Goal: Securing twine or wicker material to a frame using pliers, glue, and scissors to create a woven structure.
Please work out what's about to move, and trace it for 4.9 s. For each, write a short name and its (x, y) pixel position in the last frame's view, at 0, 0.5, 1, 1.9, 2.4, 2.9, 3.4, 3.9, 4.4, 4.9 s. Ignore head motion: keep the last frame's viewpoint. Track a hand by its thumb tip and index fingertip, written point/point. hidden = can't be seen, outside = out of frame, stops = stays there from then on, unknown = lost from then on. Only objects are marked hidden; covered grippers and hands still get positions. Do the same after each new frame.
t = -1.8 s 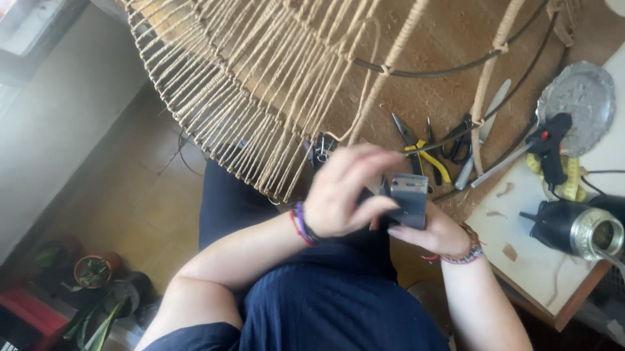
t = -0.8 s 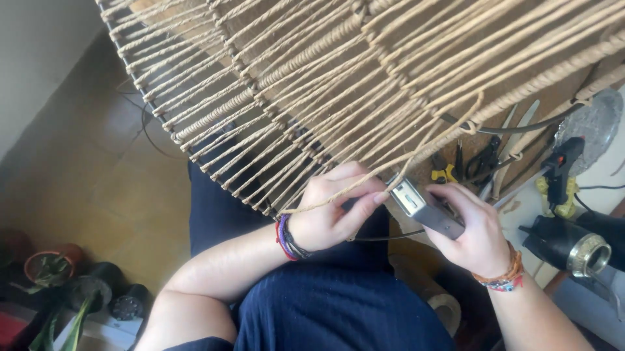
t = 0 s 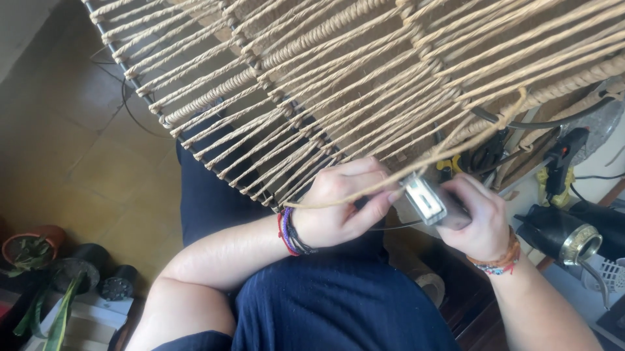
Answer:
dark grey plier stapler: (435, 203) (439, 207) (449, 250) (466, 256) (479, 268) (503, 253) (489, 230) (503, 231) stops
thin metal stapler spring rod: hidden hidden hidden hidden hidden (525, 280) (540, 274) stops
wire frame woven with twine: (371, 98) (367, 96) (405, 91) (430, 91) stops
left hand: (389, 195)/(401, 193) (390, 191)/(396, 194) (434, 238)/(450, 193) (464, 271)/(484, 249) (488, 278)/(509, 271) (490, 252)/(508, 240) (485, 224)/(499, 216) (493, 236)/(506, 238) (426, 261)/(430, 273) (420, 286)/(427, 287)
right hand: (435, 214)/(440, 194) (430, 229)/(438, 187) (413, 246)/(419, 205) (476, 266)/(476, 261) (475, 276)/(477, 276) (521, 296)/(520, 295) (512, 288)/(519, 288) (382, 223)/(383, 207) (403, 217)/(389, 194) (406, 210)/(400, 187)

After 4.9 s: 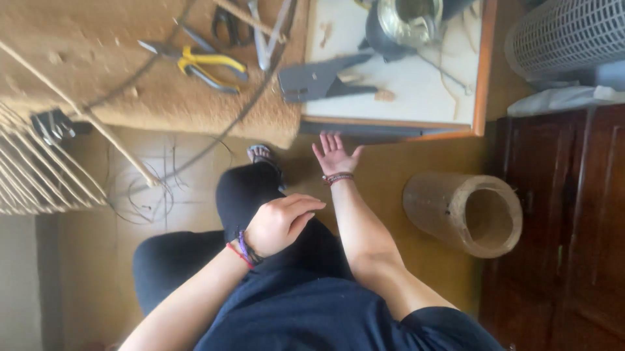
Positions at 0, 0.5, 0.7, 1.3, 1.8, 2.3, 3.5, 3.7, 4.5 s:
grey-fronted wooden drawer: (366, 134) (341, 172) (356, 196) stops
small lime-green staple box: hidden (322, 161) (322, 161) (322, 161) (322, 161) (322, 161) (326, 174) (338, 174) (327, 157)
left hand: (310, 212)/(322, 207) (327, 238)/(332, 229) (329, 234)/(333, 224) (324, 229)/(327, 220) (323, 231)/(324, 220) (322, 233)/(325, 222) (315, 200)/(317, 192) (314, 201)/(316, 195) (314, 208)/(317, 203)
right hand: (362, 144)/(338, 131) (353, 178)/(328, 176) (330, 205)/(327, 190) (333, 165)/(331, 161) (325, 152)/(329, 137) (335, 154)/(341, 137) (333, 154)/(337, 146) (347, 153)/(349, 149) (333, 156)/(343, 151)

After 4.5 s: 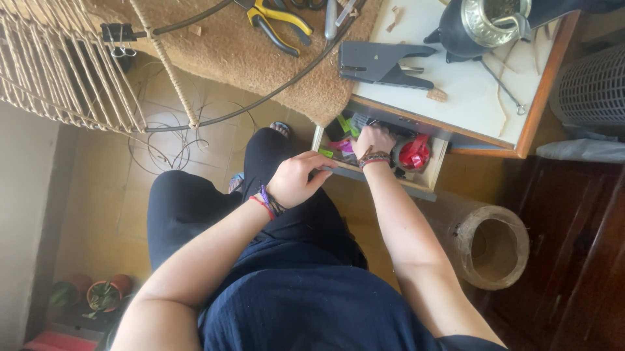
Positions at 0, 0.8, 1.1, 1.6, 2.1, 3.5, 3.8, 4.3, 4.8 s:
small lime-green staple box: (343, 123) (343, 123) (343, 123) (357, 138) (370, 153) outside outside outside (244, 346)
left hand: (329, 172)/(333, 168) (328, 176)/(332, 172) (329, 176)/(333, 171) (328, 172)/(331, 168) (331, 168)/(337, 159) outside outside/(280, 341) (278, 318)/(269, 305) (280, 287)/(273, 288)
right hand: (354, 139)/(365, 138) (364, 133)/(368, 127) (352, 129)/(348, 119) (340, 126)/(340, 129) (369, 154)/(370, 139) (305, 271)/(310, 266) (309, 259)/(320, 255) (300, 271)/(315, 251) (307, 245)/(318, 248)

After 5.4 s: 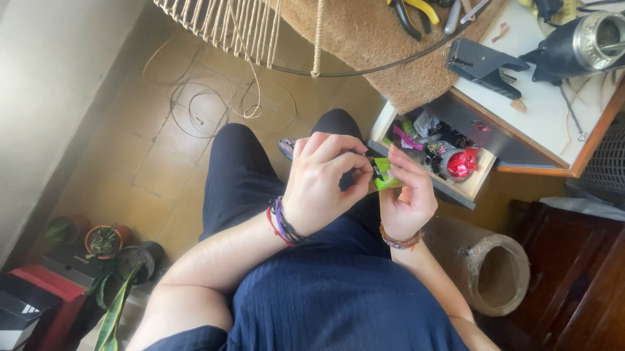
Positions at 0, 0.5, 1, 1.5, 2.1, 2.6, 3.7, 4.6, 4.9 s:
small lime-green staple box: (385, 174) (383, 170) (375, 171) (373, 173) (375, 169) (382, 164) (388, 170) (398, 176) (399, 178)
strip of metal staples: hidden hidden hidden hidden hidden (370, 152) (353, 128) hidden hidden
left hand: (368, 171)/(366, 172) (369, 174)/(362, 172) (357, 173)/(358, 160) (356, 170)/(356, 166) (357, 167)/(357, 168) (360, 162)/(360, 163) (339, 126)/(338, 122) (394, 181)/(392, 172) (391, 176)/(397, 171)
right hand: (383, 162)/(386, 168) (381, 162)/(384, 163) (368, 164)/(373, 162) (364, 168)/(370, 162) (373, 160)/(375, 161) (377, 160)/(381, 157) (380, 180)/(395, 152) (383, 174)/(406, 156) (389, 171)/(394, 166)

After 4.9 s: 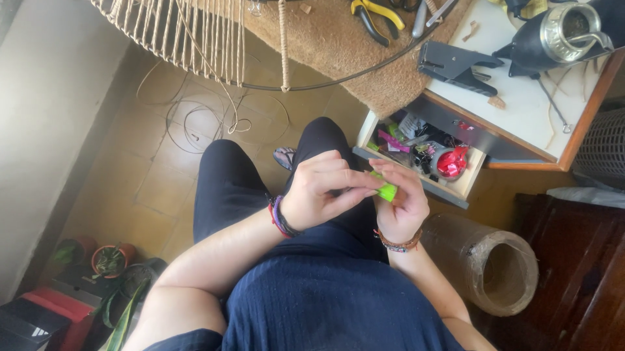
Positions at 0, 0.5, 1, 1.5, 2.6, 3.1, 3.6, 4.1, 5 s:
dark grey plier stapler: (457, 67) (457, 67) (457, 67) (457, 67) (457, 67) (471, 55) (477, 68) (434, 131) (433, 161)
grey-fronted wooden drawer: (415, 175) (415, 175) (415, 175) (415, 175) (415, 175) (415, 175) (409, 159) (451, 137) (451, 137)
strip of metal staples: hidden hidden hidden hidden (385, 138) (440, 150) (406, 169) (433, 145) (451, 176)
left hand: (371, 188)/(378, 182) (375, 191)/(380, 187) (381, 194)/(381, 168) (379, 185)/(381, 182) (387, 141)/(388, 126) (444, 95)/(473, 49) (439, 101)/(461, 44) (404, 154)/(431, 105) (409, 159)/(436, 135)
right hand: (376, 178)/(380, 173) (379, 178)/(381, 174) (385, 182)/(388, 177) (369, 195)/(381, 179) (404, 143)/(400, 134) (451, 155)/(448, 148) (414, 174)/(415, 171) (439, 149)/(443, 144) (452, 182)/(445, 180)

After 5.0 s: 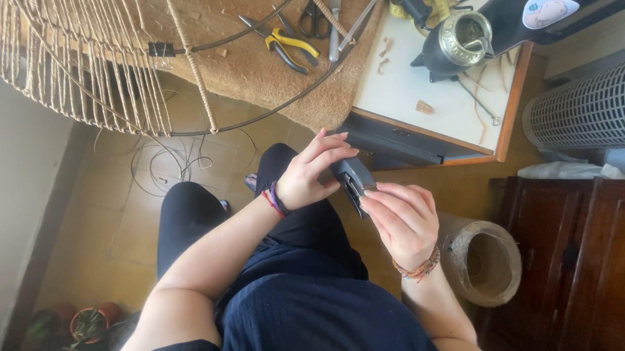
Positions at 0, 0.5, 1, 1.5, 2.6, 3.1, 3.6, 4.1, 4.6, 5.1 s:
dark grey plier stapler: (352, 179) (347, 170) (350, 161) (344, 154) (308, 167) (305, 175) (303, 179) (308, 190) (280, 181) (279, 149)
thin metal stapler spring rod: (478, 100) (478, 100) (456, 89) (422, 157) (326, 190) (342, 187) (346, 189) (332, 193) (307, 183) hidden
left hand: (342, 177)/(354, 153) (343, 170)/(358, 145) (352, 160)/(363, 134) (343, 157)/(347, 125) (294, 172)/(299, 145) (275, 171)/(285, 158) (272, 177)/(284, 165) (276, 184)/(290, 175) (242, 178)/(262, 166) (240, 132)/(252, 125)
right hand: (365, 198)/(358, 198) (365, 192)/(368, 182) (468, 104)/(469, 101) (462, 174)/(458, 171) (347, 220)/(342, 190) (356, 192)/(355, 188) (371, 194)/(370, 193) (347, 187)/(350, 196) (320, 180)/(326, 189) (294, 172)/(294, 158)

